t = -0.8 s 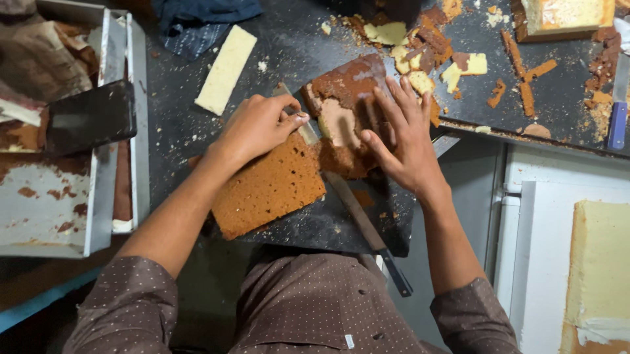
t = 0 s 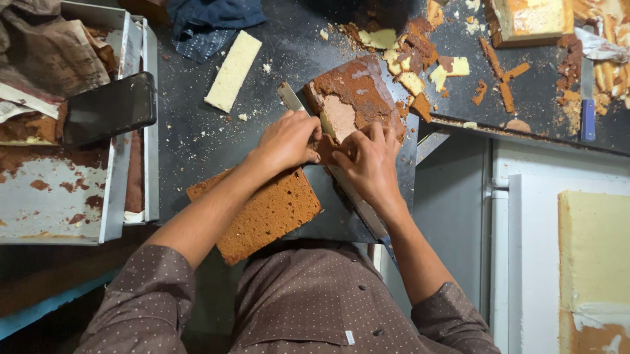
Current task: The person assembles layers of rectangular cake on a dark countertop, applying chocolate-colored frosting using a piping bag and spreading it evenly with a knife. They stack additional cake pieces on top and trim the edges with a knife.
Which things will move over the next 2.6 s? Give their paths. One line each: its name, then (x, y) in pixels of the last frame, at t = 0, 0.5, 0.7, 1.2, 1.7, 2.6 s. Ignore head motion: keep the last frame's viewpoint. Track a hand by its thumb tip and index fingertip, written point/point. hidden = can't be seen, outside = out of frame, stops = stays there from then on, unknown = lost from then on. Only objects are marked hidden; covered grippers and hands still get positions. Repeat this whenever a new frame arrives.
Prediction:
thin broken piece of brown cake: (329, 150) (330, 149) (330, 134) (336, 120) (335, 124) (329, 127)
left hand: (318, 164)/(315, 137) (319, 160)/(319, 141) (319, 140)/(317, 131) (333, 112)/(334, 94) (317, 110)/(314, 86) (313, 120)/(288, 86)
right hand: (336, 157)/(347, 149) (334, 157)/(346, 149) (339, 146)/(351, 138) (356, 140)/(361, 133) (365, 179)/(361, 153) (383, 147)/(378, 124)

